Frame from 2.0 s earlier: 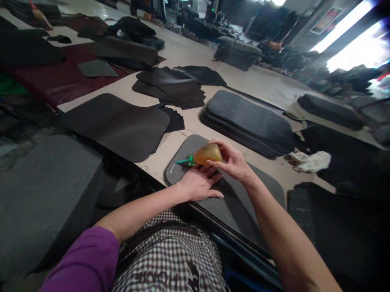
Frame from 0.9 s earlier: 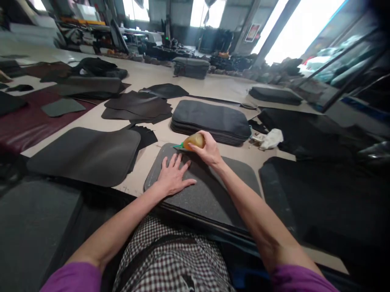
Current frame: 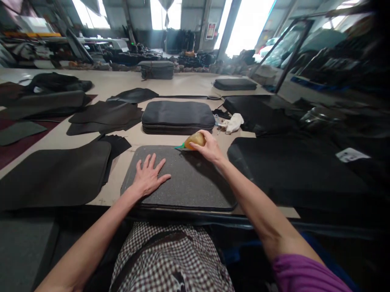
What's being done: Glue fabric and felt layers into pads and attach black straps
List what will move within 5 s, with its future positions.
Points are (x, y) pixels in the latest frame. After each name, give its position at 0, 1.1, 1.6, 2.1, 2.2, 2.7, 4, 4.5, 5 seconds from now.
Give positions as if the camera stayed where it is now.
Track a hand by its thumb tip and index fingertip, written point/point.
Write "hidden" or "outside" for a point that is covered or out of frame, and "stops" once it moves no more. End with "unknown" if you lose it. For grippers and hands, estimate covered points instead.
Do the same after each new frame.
glue bottle with green nozzle: (194, 142) (205, 161) (153, 186) (222, 188) (240, 191) (299, 200) hidden hidden hidden
left hand: (169, 175)/(165, 160) (140, 174)/(139, 171) (136, 185)/(133, 182) (136, 184)/(130, 181) (136, 183)/(129, 181) (148, 176)/(148, 172) (169, 176)/(173, 170) (116, 153)/(119, 153) (120, 149)/(120, 156)
right hand: (191, 143)/(196, 134) (200, 165)/(204, 154) (141, 197)/(144, 179) (218, 198)/(218, 179) (236, 201)/(236, 181) (297, 202)/(302, 188) unknown

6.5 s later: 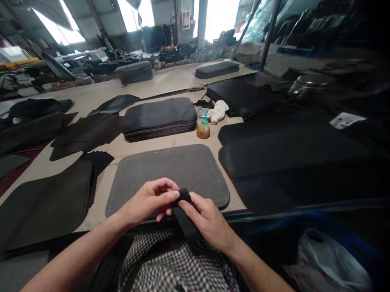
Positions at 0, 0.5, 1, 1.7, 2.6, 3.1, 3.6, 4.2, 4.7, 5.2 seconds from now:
black strap: (185, 213) (190, 186) (189, 177) (188, 177) stops
black strap: hidden hidden hidden hidden hidden hidden hidden hidden (97, 158) (25, 141)
left hand: (177, 189)/(177, 192) (179, 151)/(176, 154) (183, 147)/(180, 148) (186, 153)/(182, 152) (125, 155)/(128, 148) (107, 157)/(104, 157) (104, 151)/(101, 157) (104, 157)/(103, 160) (99, 154)/(100, 156) outside/(13, 110)
right hand: (182, 200)/(178, 207) (201, 203)/(197, 195) (199, 195)/(195, 194) (196, 199)/(197, 199) (196, 205)/(196, 198) (187, 201)/(190, 193) (186, 206)/(188, 197) unknown

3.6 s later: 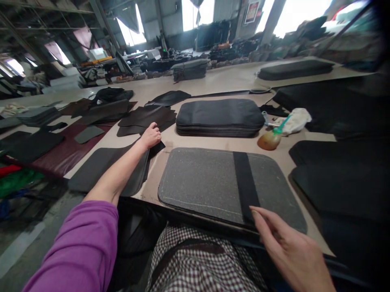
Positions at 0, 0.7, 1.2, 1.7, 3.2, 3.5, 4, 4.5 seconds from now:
black strap: hidden hidden (154, 143) (131, 117) (195, 177) (195, 175) (193, 175) (188, 177)
left hand: (160, 138)/(158, 143) (158, 144)/(157, 146) (157, 140)/(157, 142) (126, 91)/(131, 92) (197, 149)/(193, 151) (197, 149)/(194, 150) (198, 151)/(195, 150) (196, 152)/(194, 153)

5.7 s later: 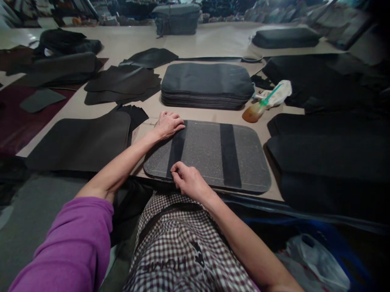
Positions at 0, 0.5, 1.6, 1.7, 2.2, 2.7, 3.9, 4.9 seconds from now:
black strap: (177, 148) (189, 145) (189, 145) (189, 145) (189, 145) (189, 145) (189, 145) hidden
black printed lining fabric: (329, 166) (329, 166) outside outside (373, 181) outside (248, 119) (204, 155)
left hand: (185, 126)/(183, 124) (185, 132)/(185, 126) (327, 184)/(307, 167) (331, 186)/(310, 170) (388, 204)/(337, 192) (374, 154)/(344, 147) (183, 82)/(169, 83) unknown
right hand: (176, 174)/(172, 173) (174, 184)/(174, 179) (376, 229)/(378, 223) outside outside outside outside/(372, 134) (272, 162)/(273, 155)

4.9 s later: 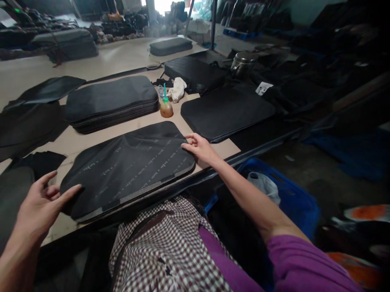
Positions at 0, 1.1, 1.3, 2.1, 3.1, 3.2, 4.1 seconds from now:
black printed lining fabric: (129, 169) (128, 168) (136, 170) (133, 169) (135, 171) (132, 168) (139, 163)
right hand: (183, 146)/(184, 139) (183, 152)/(185, 144) (184, 151)/(186, 144) (176, 164)/(175, 158) (177, 164)/(176, 159) (175, 163)/(175, 159) (154, 167)/(150, 165)

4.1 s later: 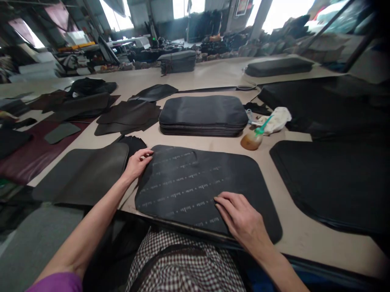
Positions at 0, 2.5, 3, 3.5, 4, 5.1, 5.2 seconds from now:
dark felt sheet: (82, 174) hidden (181, 149) (198, 189) (198, 184) (205, 193) (205, 193)
right hand: (220, 206)/(215, 200) (227, 184)/(228, 168) (275, 162)/(266, 159) (261, 195)/(268, 186) (265, 199)/(270, 189) (250, 133)/(254, 125) (244, 135)/(248, 121)

